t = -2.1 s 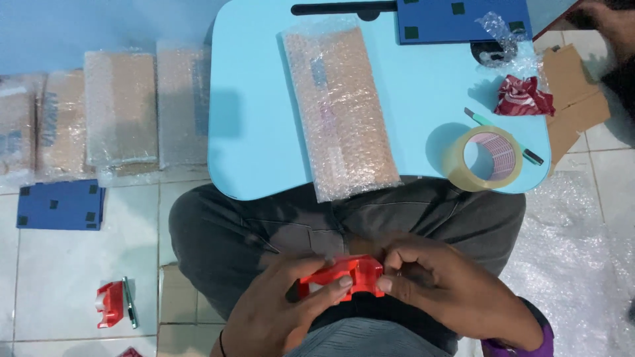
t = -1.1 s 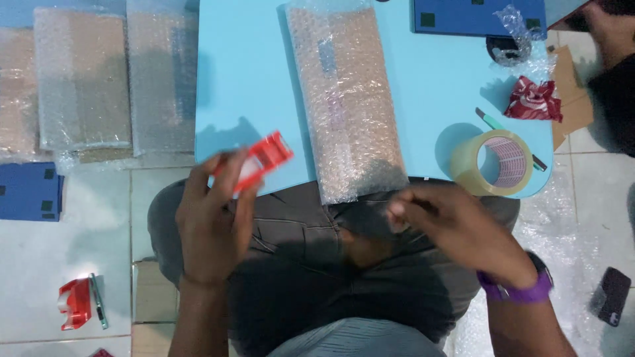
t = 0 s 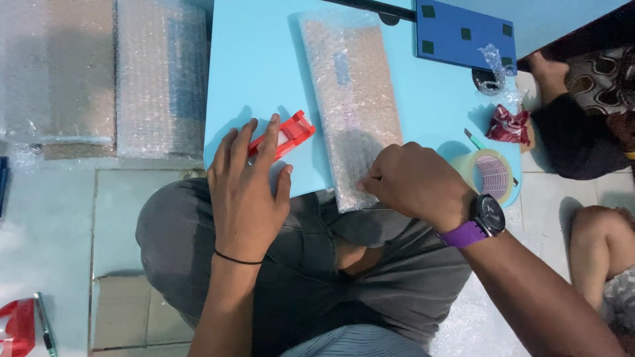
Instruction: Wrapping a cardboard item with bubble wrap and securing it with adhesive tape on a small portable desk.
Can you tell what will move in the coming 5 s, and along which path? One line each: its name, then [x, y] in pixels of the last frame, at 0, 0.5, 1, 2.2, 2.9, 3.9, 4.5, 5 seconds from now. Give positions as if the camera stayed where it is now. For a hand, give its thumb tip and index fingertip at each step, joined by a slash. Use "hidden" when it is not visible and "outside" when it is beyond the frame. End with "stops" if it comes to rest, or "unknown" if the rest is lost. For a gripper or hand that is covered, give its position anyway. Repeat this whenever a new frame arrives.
bubble-wrapped cardboard package: [352, 109] [337, 106] [335, 106] [403, 131] [433, 267] [358, 181] [379, 178] [379, 178]
roll of clear packing tape: [486, 178] [486, 178] [486, 178] [486, 178] [486, 178] [486, 178] [486, 178] [471, 200]
left hand: [288, 166]/[277, 119] [356, 198]/[359, 164] [366, 202]/[362, 167] [425, 221]/[451, 187] [474, 187]/[500, 187] [351, 68]/[350, 71] [368, 233]/[364, 192] [335, 305]/[341, 283]
right hand: [369, 181]/[384, 198] [376, 184]/[397, 178] [389, 175]/[391, 185] [450, 216]/[516, 149] [586, 189]/[528, 172] [414, 80]/[400, 87] [469, 86]/[472, 71] [465, 242]/[480, 217]

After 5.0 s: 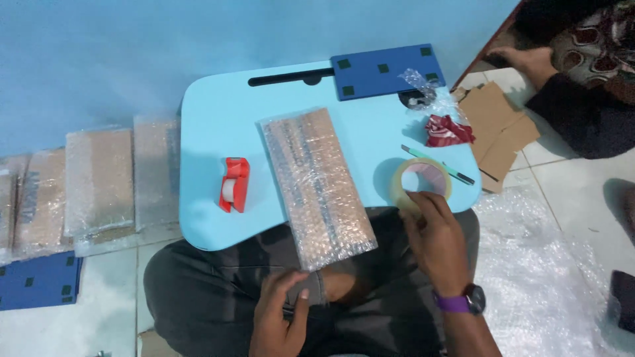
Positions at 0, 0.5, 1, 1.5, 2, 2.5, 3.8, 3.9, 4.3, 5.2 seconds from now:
roll of clear packing tape: [421, 185] [365, 314] [363, 329] [371, 296] [367, 294] [358, 312] [373, 337] [377, 337] [381, 344] [386, 342]
left hand: [305, 297]/[305, 277] outside/[354, 253] outside/[364, 300] [350, 336]/[340, 308] [340, 322]/[335, 309] [343, 326]/[341, 315] [339, 322]/[315, 303] [332, 322]/[299, 285] [352, 327]/[342, 297] [318, 311]/[318, 311]
right hand: [406, 219]/[411, 195] [389, 345]/[382, 340] outside/[363, 356] [381, 353]/[377, 335] [375, 349]/[374, 333] outside/[368, 344] [368, 330]/[360, 333] [369, 329]/[363, 333] [366, 329]/[362, 334] [378, 338]/[356, 314]

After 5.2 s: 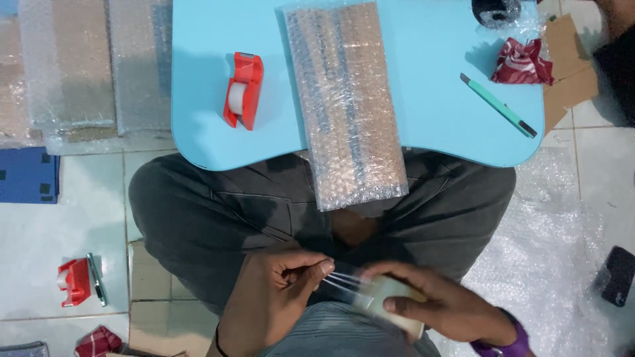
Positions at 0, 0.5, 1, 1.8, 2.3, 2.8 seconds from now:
roll of clear packing tape: [394, 304] [420, 281] [358, 304] [372, 305] [356, 263] hidden
left hand: [331, 270]/[329, 268] [306, 223]/[313, 208] [285, 42]/[284, 44] outside [320, 2]/[320, 6] [439, 192]/[469, 163]
right hand: [390, 304]/[367, 273] [406, 276]/[395, 261] [362, 311]/[352, 273] [375, 301]/[375, 292] [360, 269]/[354, 251] [391, 268]/[388, 245]

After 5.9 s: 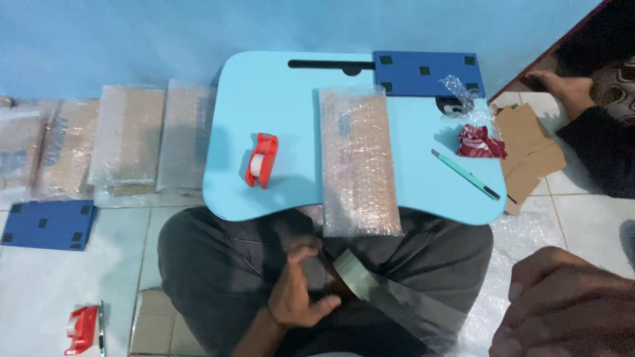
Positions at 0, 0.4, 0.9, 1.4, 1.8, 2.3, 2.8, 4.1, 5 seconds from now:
roll of clear packing tape: [351, 275] [349, 284] [353, 311] [354, 295] [356, 285] [360, 294] [356, 298] [347, 275] [347, 267]
left hand: [338, 292]/[317, 240] [356, 299]/[353, 264] [353, 306]/[360, 290] [354, 287]/[361, 276] [356, 278]/[363, 270] [352, 280]/[366, 275] [349, 280]/[362, 281] [340, 253]/[349, 256] [338, 244]/[344, 249]
right hand: outside [538, 219]/[513, 238] outside [342, 43]/[341, 42] [338, 54]/[338, 48] [337, 57]/[338, 52] [339, 61]/[343, 57] unknown

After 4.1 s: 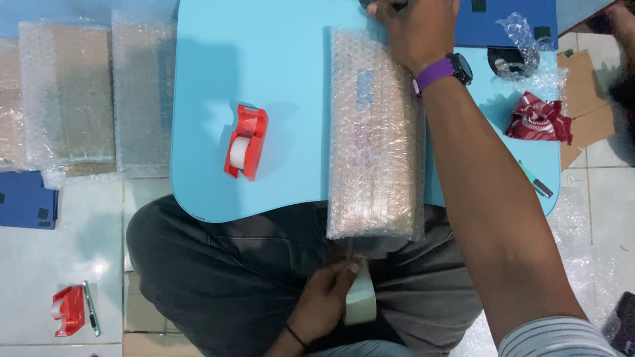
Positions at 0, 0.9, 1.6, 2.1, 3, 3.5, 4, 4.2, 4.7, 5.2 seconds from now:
roll of clear packing tape: [359, 294] [359, 279] [356, 304] [356, 305] [359, 311] [361, 327] [363, 317] [361, 308] [358, 298] [354, 298]
left hand: [353, 269]/[362, 265] [351, 255]/[356, 253] [351, 278]/[354, 277] [350, 278]/[356, 277] [354, 286]/[357, 281] [362, 303]/[375, 296] [365, 294]/[376, 283] [360, 283]/[372, 274] [359, 275]/[372, 268] [366, 307]/[361, 272]

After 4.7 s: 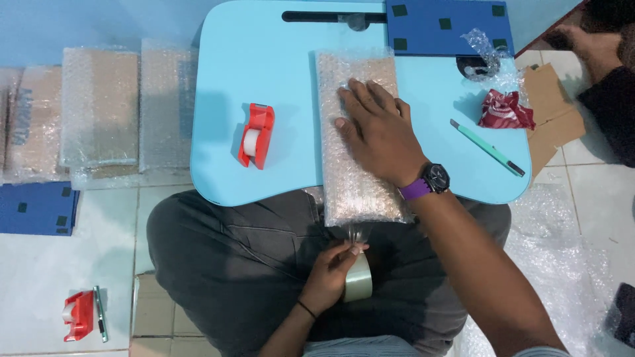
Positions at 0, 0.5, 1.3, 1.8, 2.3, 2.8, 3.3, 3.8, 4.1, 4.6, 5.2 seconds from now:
roll of clear packing tape: [357, 277] [352, 274] [352, 276] [354, 276] [356, 285] [354, 283] [354, 284] [353, 284] [362, 306] [433, 300] [508, 169]
green utility knife: [487, 148] [487, 148] [496, 159] [403, 291] [382, 278] [388, 276] [458, 280] [502, 165] [532, 175] stops
left hand: [356, 254]/[367, 249] [364, 280]/[357, 251] [363, 287]/[349, 249] [356, 283]/[352, 253] [361, 289]/[363, 244] [363, 285]/[359, 239] [361, 288]/[357, 256] [369, 303]/[368, 262] [374, 339]/[375, 305] outside/[356, 294] [348, 254]/[315, 198]
right hand: [339, 123]/[343, 91] [340, 127]/[343, 91] [486, 169]/[493, 153] [414, 297]/[411, 283] [385, 274]/[382, 268] [394, 253]/[389, 259] [447, 270]/[445, 262] [475, 148]/[474, 131] [450, 203]/[460, 188] [442, 323]/[463, 266] [473, 187]/[501, 151]

